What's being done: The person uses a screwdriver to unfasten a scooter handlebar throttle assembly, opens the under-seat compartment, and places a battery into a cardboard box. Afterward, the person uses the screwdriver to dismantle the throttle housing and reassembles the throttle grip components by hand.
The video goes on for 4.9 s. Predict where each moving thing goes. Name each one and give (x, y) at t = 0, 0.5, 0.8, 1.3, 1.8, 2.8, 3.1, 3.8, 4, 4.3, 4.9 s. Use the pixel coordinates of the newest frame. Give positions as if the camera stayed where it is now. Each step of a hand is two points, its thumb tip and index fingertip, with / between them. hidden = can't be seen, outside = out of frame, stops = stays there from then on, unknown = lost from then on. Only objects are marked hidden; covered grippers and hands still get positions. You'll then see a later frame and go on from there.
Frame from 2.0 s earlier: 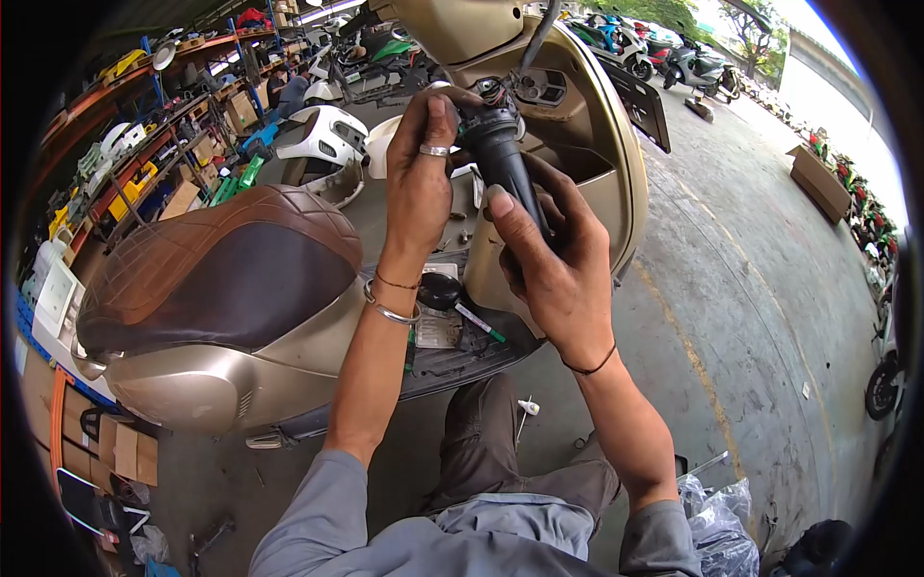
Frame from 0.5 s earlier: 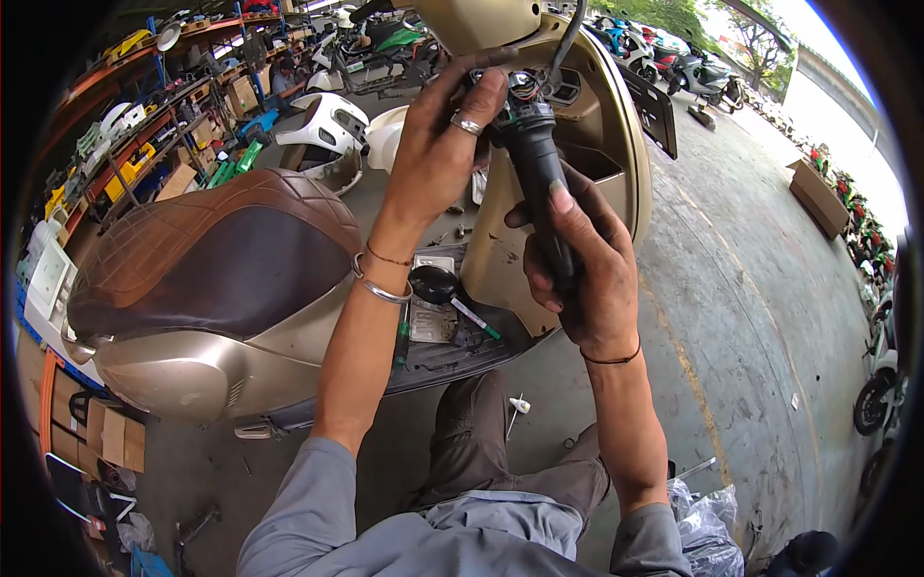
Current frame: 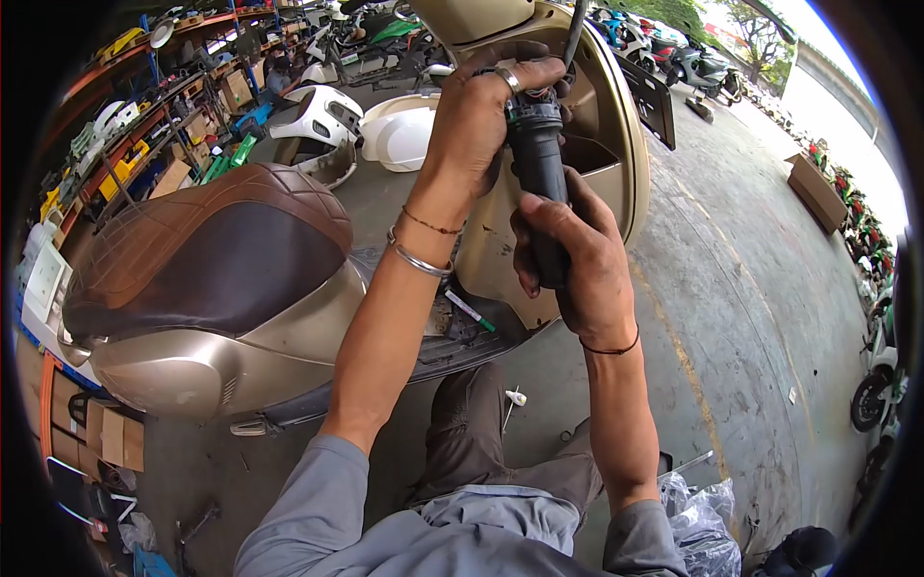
black throttle grip assembly: (539, 173) (528, 154) (451, 181) (510, 182) (525, 163) (500, 160) (502, 161) (508, 158) (508, 156) (501, 150) (495, 138)
long screwdriver with yellow-green handle: (508, 414) (508, 414) (508, 414) (501, 428) (506, 446) (648, 264) (638, 267) (642, 271) (618, 277) (617, 280) (592, 280)
left hand: (546, 61)/(551, 64) (503, 49)/(542, 80) (475, 29)/(525, 78) (506, 50)/(547, 77) (443, 30)/(522, 72) (461, 17)/(531, 66) (460, 17)/(535, 67) (467, 5)/(536, 50) (468, 4)/(531, 47) outside/(526, 33) outside/(511, 23)
right hand: (530, 191)/(522, 180) (498, 202)/(520, 181) (625, 288)/(614, 275) (496, 447)/(503, 443) (508, 451)/(516, 453) (679, 354)/(682, 318) (688, 335)/(665, 314) (686, 326)/(659, 307) (661, 337)/(635, 314) (660, 341)/(632, 317) (634, 353)/(611, 322)

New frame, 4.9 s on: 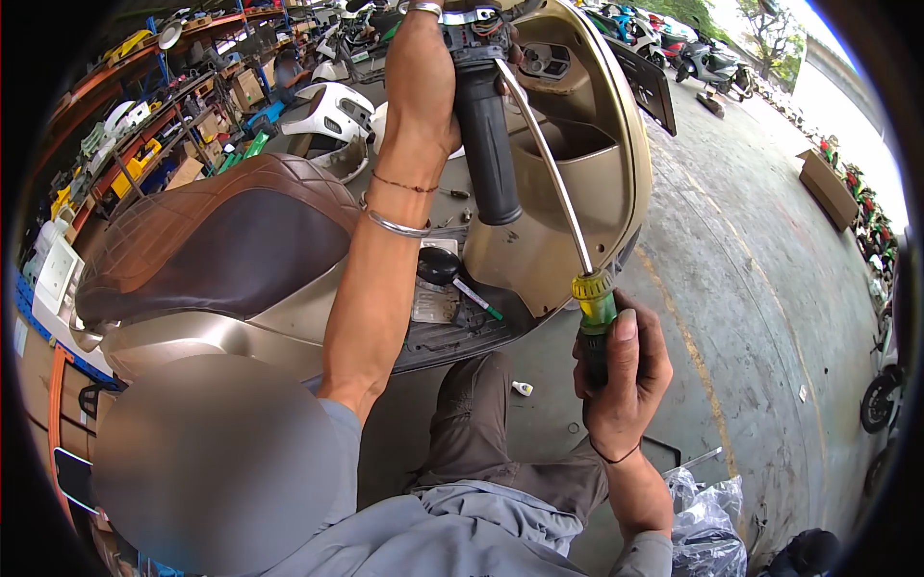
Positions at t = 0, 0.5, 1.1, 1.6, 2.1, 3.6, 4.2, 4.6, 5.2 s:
black throttle grip assembly: (484, 115) (492, 134) (476, 131) (479, 136) (486, 146) (560, 137) (566, 145) (543, 136) (554, 134)
long screwdriver with yellow-green handle: (577, 242) (634, 219) (689, 153) (691, 138) (715, 282) hidden hidden hidden hidden
brown quilted scooter seat: (217, 245) (217, 245) (217, 245) (217, 245) (217, 245) (221, 252) (207, 221) (316, 139) (392, 166)
left hand: outside/(494, 10) (461, 1)/(514, 37) (471, 2)/(504, 34) (474, 13)/(511, 40) outside/(500, 40) (110, 262)/(115, 282) (101, 232)/(91, 239) (195, 68)/(137, 56) (195, 125)/(189, 114)
right hand: (626, 321)/(605, 293) (708, 275)/(676, 269) (754, 197)/(749, 162) (757, 178)/(760, 125) (742, 342)/(738, 316) (577, 191)/(564, 173) (586, 189)/(582, 169) (572, 181)/(560, 167) (572, 182)/(569, 161)

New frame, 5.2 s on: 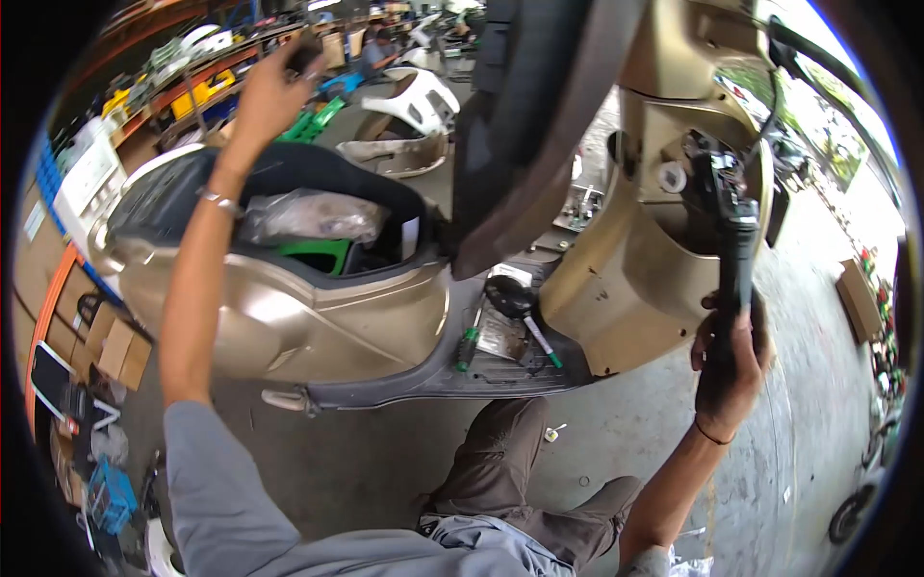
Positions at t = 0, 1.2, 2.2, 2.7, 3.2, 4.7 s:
left hand: (325, 61)/(317, 46) (232, 263)/(219, 254) (219, 260)/(212, 243) unknown
right hand: (745, 307)/(732, 276) (742, 316)/(733, 295) (762, 331)/(756, 300) unknown

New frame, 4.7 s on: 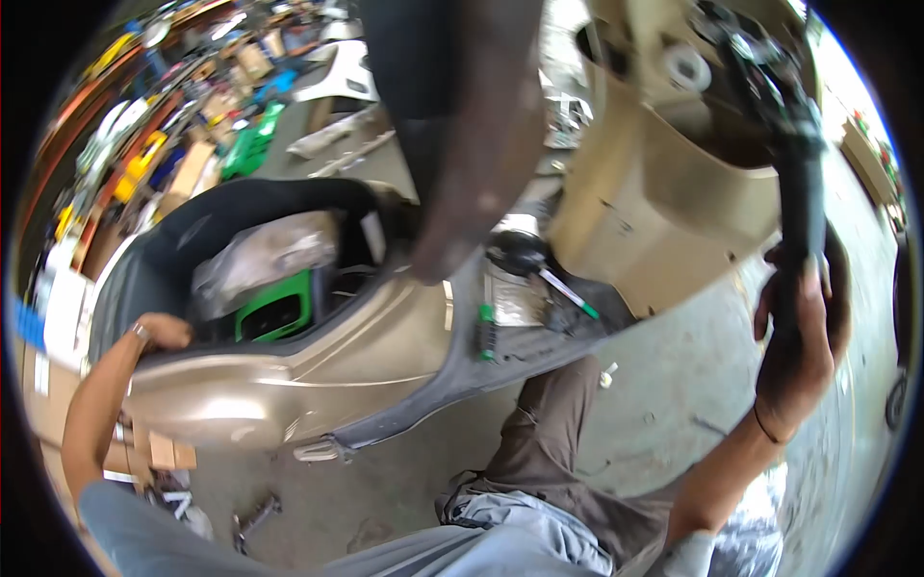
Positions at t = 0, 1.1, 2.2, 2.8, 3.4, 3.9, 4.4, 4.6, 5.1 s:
dark SWAP battery pack: hidden (146, 506) (146, 506) (146, 506) (146, 506) (146, 506) (149, 509) (149, 509) (111, 489)
red plastic drink cup: hidden (153, 529) (153, 529) (153, 529) (153, 529) (153, 529) (153, 528) (153, 531) (138, 544)
left hand: (180, 349)/(183, 352) (164, 341)/(165, 343) unknown
right hand: (813, 266)/(803, 214) (762, 237)/(745, 206) outside (158, 540)/(164, 537) (112, 496)/(116, 496) (130, 502)/(134, 503) (147, 501)/(150, 502) (147, 498)/(148, 500) (105, 487)/(106, 486)

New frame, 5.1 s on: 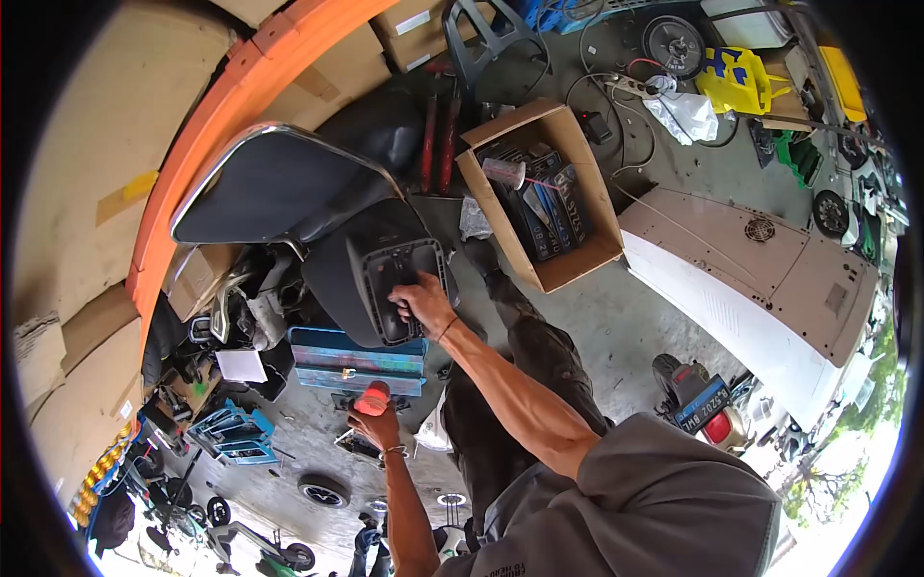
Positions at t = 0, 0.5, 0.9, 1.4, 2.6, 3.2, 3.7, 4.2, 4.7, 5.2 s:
dark SWAP battery pack: (387, 281) (567, 266) (575, 203) (561, 246) (563, 268) stops
red plastic drink cup: (374, 400) (393, 410) (393, 385) (419, 358) (449, 348) (439, 334) (432, 326) (416, 373) hidden hidden
left hand: (389, 405)/(349, 401) (411, 420)/(365, 413) (409, 401)/(368, 387) (436, 376)/(394, 358) (478, 350)/(443, 353) (457, 305)/(442, 305) (455, 330)/(430, 334) (464, 428)/(465, 430) (545, 511)/(550, 501) (648, 422)/(652, 404)
right hand: (395, 296)/(399, 293) (548, 296)/(565, 268) (582, 260)/(587, 251) (573, 309)/(573, 302) (447, 213)/(443, 193) (459, 176)/(447, 168) (469, 166)/(463, 167) (468, 277)/(467, 269) (451, 403)/(445, 387) (467, 527)/(461, 520)

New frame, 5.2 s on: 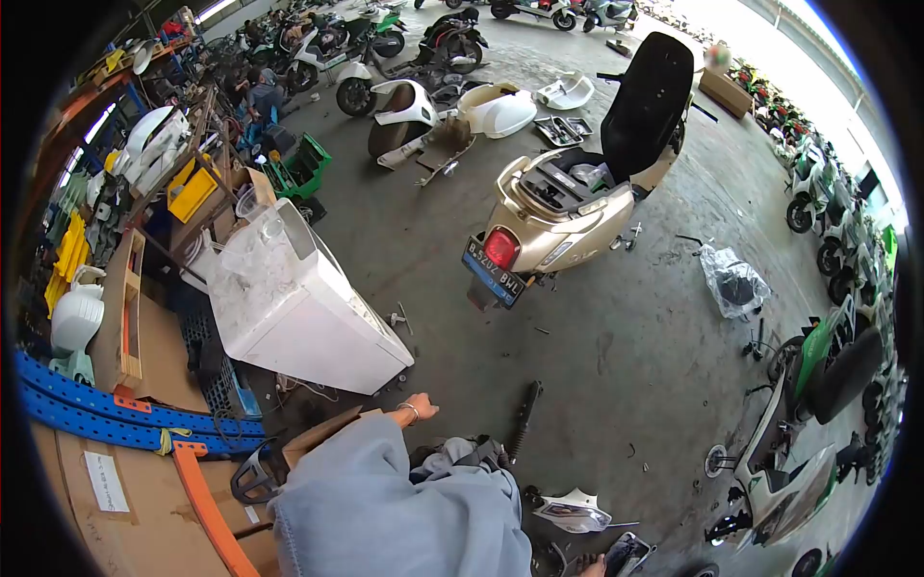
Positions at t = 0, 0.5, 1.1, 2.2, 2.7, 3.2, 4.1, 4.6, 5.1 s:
black throttle grip assembly: hidden hidden hidden hidden hidden hidden (680, 133) (674, 139) (713, 120)
left hand: (438, 412)/(426, 406) (391, 493)/(381, 495) (523, 430)/(511, 427) (439, 422)/(431, 418) (527, 331)/(516, 336) (629, 206)/(624, 213) (675, 153)/(670, 156) (689, 127)/(681, 127) (700, 103)/(701, 115)
right hand: (598, 554)/(598, 553) (553, 518)/(552, 517) (539, 562)/(537, 561) (589, 531)/(587, 528) (629, 425)/(627, 429) (694, 310)/(691, 316) (707, 180)/(707, 184) (675, 149)/(676, 143) (715, 122)/(708, 129)

